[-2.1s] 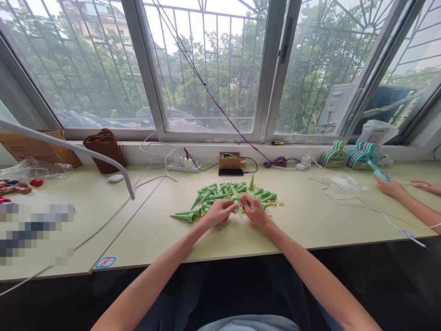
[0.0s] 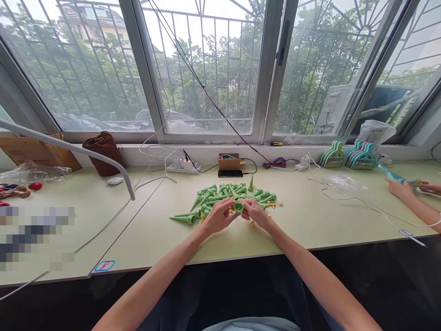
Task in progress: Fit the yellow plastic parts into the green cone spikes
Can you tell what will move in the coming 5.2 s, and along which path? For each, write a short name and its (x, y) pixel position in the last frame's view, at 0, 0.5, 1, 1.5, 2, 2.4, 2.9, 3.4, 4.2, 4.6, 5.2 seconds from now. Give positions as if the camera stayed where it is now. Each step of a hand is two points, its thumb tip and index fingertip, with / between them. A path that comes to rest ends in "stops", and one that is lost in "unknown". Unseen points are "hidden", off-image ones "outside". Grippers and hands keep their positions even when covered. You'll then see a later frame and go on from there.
left hand: (239, 213)/(239, 208) (233, 209)/(232, 205) (232, 197)/(233, 214) (236, 203)/(232, 215) (238, 210)/(235, 214) (237, 207)/(236, 205) (234, 201)/(238, 221) (236, 202)/(241, 218) (240, 212)/(233, 215) (239, 211)/(240, 202) (235, 209)/(230, 213)

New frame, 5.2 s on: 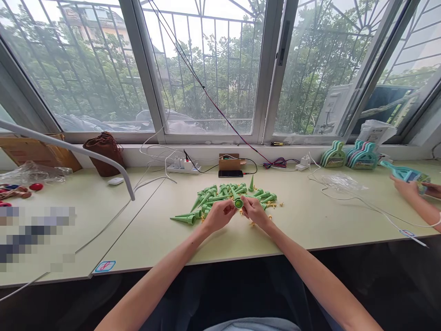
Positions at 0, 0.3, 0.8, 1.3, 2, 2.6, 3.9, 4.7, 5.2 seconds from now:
left hand: (236, 209)/(230, 213) (236, 202)/(234, 213) (237, 202)/(234, 214) (240, 211)/(233, 212) (234, 199)/(236, 219) (236, 203)/(238, 217) (240, 211)/(231, 214) (239, 213)/(240, 206) (235, 212)/(241, 207)

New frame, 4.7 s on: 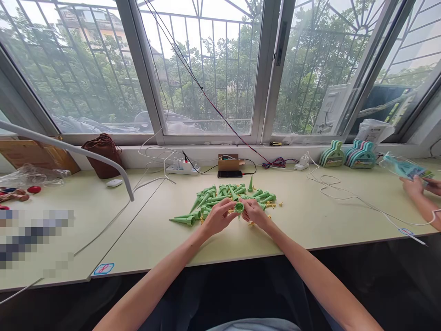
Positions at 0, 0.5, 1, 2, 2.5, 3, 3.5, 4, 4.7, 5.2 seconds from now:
left hand: (238, 213)/(240, 207) (235, 212)/(240, 208) (234, 202)/(236, 214) (240, 209)/(232, 218) (241, 212)/(235, 216) (235, 200)/(233, 212) (238, 201)/(237, 224) (238, 203)/(239, 226) (241, 211)/(232, 216) (241, 213)/(234, 213)

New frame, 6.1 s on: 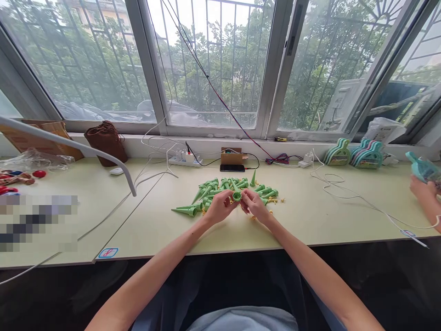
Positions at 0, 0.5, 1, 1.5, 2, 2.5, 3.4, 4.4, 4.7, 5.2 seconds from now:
left hand: (240, 201)/(236, 199) (234, 191)/(236, 205) (235, 194)/(237, 203) (236, 196)/(236, 203) (238, 200)/(231, 206) (237, 201)/(233, 205) (237, 202)/(233, 206) (239, 197)/(233, 203) (238, 196)/(234, 201) (237, 195)/(234, 196)

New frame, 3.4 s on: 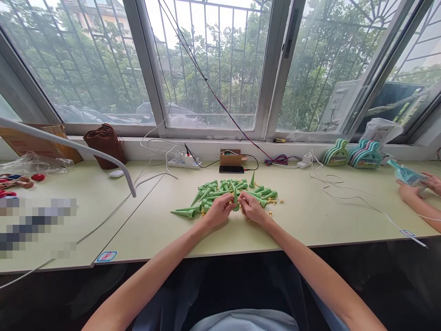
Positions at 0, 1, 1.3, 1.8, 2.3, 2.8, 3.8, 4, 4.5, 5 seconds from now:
green cone spike: (236, 200) (234, 198) (234, 198) (234, 198) (234, 196) (234, 196) (234, 197) (233, 197) (232, 204) (229, 211)
left hand: (236, 204)/(232, 208) (238, 199)/(233, 205) (237, 198)/(233, 202) (237, 197)/(234, 198) (239, 201)/(240, 204) (238, 202)/(239, 206) (236, 198)/(236, 207) (235, 196)/(236, 206) (237, 197)/(233, 198) (233, 204)/(233, 200)
right hand: (238, 199)/(242, 204) (237, 199)/(240, 203) (239, 196)/(242, 204) (238, 197)/(240, 203) (233, 205)/(238, 204) (232, 207)/(236, 206) (232, 208)/(236, 206) (232, 208)/(236, 204) (240, 195)/(242, 200) (245, 191)/(246, 198)

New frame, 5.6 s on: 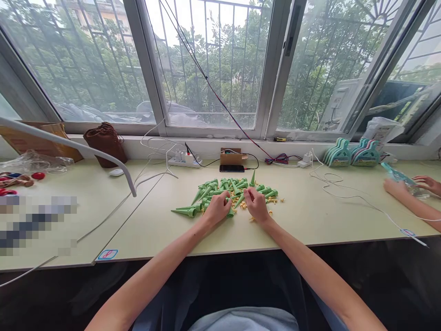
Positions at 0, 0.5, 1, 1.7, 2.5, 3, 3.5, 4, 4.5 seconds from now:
left hand: (232, 200)/(232, 201) (230, 196)/(230, 198) (231, 196)/(231, 200) (231, 196)/(230, 201) (231, 196)/(231, 201) (230, 193)/(229, 198) (231, 185)/(230, 190) (235, 197)/(235, 200) (235, 195)/(234, 199)
right hand: (245, 191)/(246, 199) (243, 196)/(244, 200) (241, 204)/(243, 205) (240, 204)/(242, 205) (240, 203)/(241, 205) (241, 204)/(241, 206) (237, 186)/(238, 188) (237, 189)/(235, 192) (236, 190)/(237, 194)

